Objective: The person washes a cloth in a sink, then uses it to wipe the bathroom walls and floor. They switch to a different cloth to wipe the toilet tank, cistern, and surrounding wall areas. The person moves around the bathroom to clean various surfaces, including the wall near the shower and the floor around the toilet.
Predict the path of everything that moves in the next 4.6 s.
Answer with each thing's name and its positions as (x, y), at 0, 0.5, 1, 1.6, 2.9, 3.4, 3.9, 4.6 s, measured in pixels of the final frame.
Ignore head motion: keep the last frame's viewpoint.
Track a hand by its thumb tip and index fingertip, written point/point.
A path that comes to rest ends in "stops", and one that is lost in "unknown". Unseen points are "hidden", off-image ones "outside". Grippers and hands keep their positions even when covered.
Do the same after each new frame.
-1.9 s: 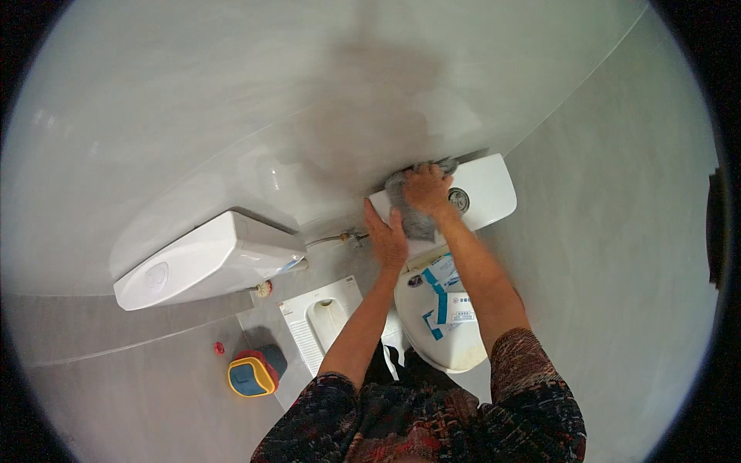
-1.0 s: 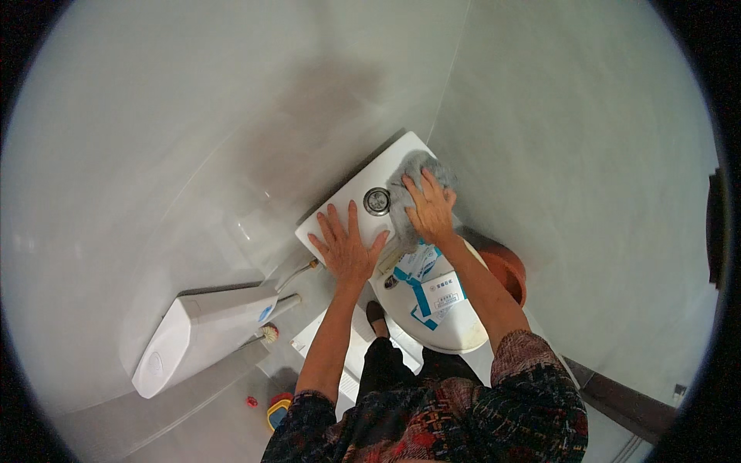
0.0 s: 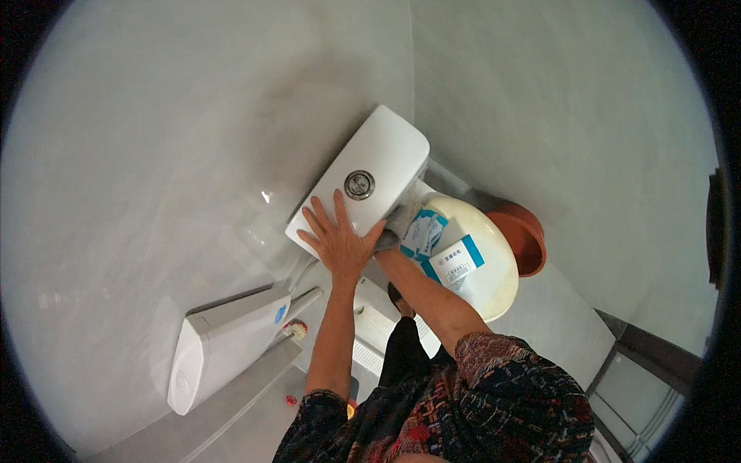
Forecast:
gray cloth: (395, 228) (421, 193) (398, 240) (361, 216) (370, 191) (383, 184) (220, 318) (224, 316)
left hand: (383, 225)/(339, 195) (382, 226)/(337, 196) (385, 227)/(337, 196) (324, 238)/(305, 235) (329, 242)/(325, 236) (325, 284)/(317, 273) (205, 364)/(184, 358) (204, 358)/(182, 352)
right hand: (393, 201)/(381, 200) (417, 157)/(416, 154) (392, 213)/(385, 212) (369, 222)/(375, 194) (383, 197)/(359, 172) (405, 204)/(385, 184) (234, 333)/(211, 305) (236, 340)/(218, 310)

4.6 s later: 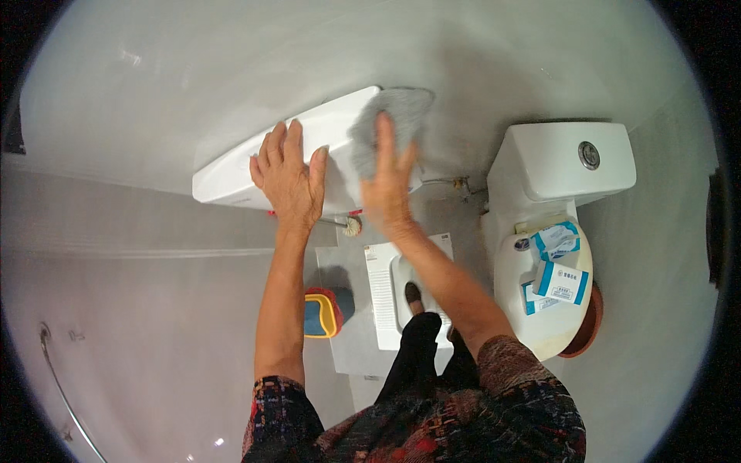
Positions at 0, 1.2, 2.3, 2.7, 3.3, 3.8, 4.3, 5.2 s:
gray cloth: (388, 133) (422, 163) (370, 201) (312, 216) (310, 189) (282, 201) (315, 204) (232, 178)
left hand: (323, 150)/(297, 125) (261, 180)/(242, 148) (266, 189)/(243, 152) (269, 187)/(245, 151) (242, 223)/(220, 203) (273, 280)/(267, 273) (293, 307)/(288, 300) (289, 293)/(287, 283)
right hand: (366, 169)/(394, 121) (391, 161)/(420, 165) (385, 199)/(396, 195) (340, 204)/(332, 196) (310, 208)/(297, 198) (293, 215)/(285, 207) (326, 211)/(317, 207) (241, 206)/(228, 202)

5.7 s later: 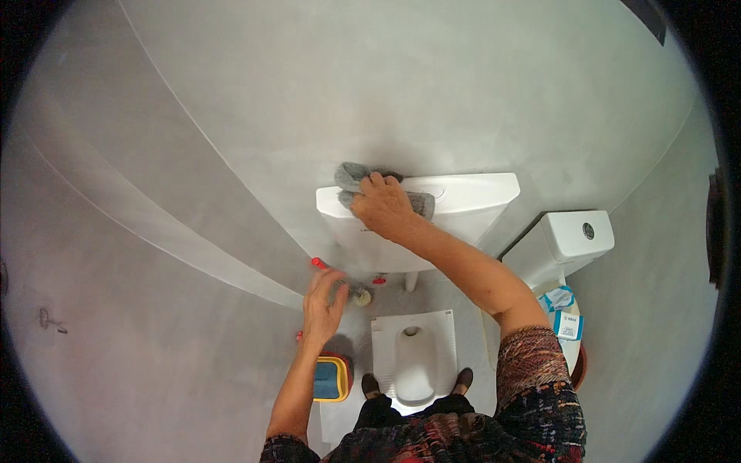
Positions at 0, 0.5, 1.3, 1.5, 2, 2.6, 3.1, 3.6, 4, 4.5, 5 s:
gray cloth: (380, 190) (490, 173) (510, 192) (462, 229) (396, 251) (561, 317) (551, 375) (578, 365) (581, 229) stops
white and blue tissue box: (566, 325) (566, 325) (566, 325) (566, 325) (566, 325) (566, 325) (566, 325) (563, 330) (555, 327) (514, 207) (481, 187)
left hand: (345, 289)/(342, 276) (379, 236)/(365, 198) (370, 241)/(357, 195) (374, 239)/(358, 193) (355, 239)/(353, 192) (461, 292)/(461, 264) (544, 334)/(555, 310) (545, 347)/(557, 318) (539, 347)/(546, 314) (493, 247)/(496, 186) (462, 223)/(461, 163)
right hand: (362, 209)/(367, 205) (485, 187)/(488, 186) (493, 191)/(511, 191) (462, 216)/(479, 220) (413, 229)/(411, 231) (574, 300)/(567, 297) (563, 361)/(557, 360) (586, 352)/(589, 352) (575, 248)/(580, 228) (569, 242)/(572, 224) (568, 244)/(570, 226)

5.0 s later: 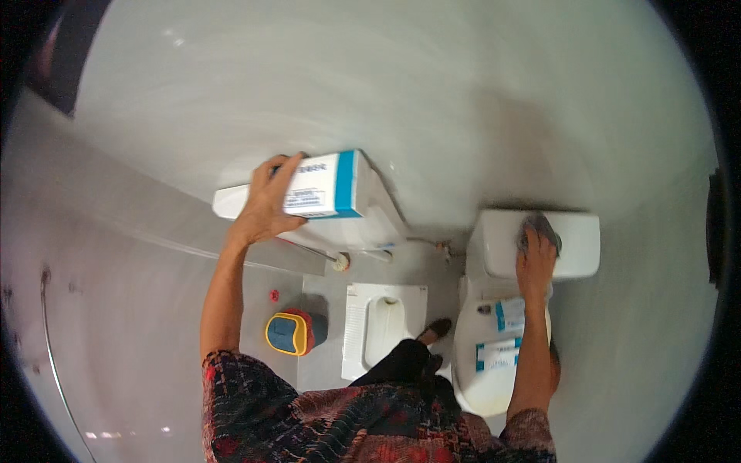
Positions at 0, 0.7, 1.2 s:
gray cloth: (538, 235) (525, 236) (582, 249)
left hand: (301, 223)/(297, 162) (430, 276)/(437, 251) (470, 352)/(479, 329)
right hand: (522, 253)/(528, 230) (505, 254)/(504, 239) (566, 261)/(576, 243)

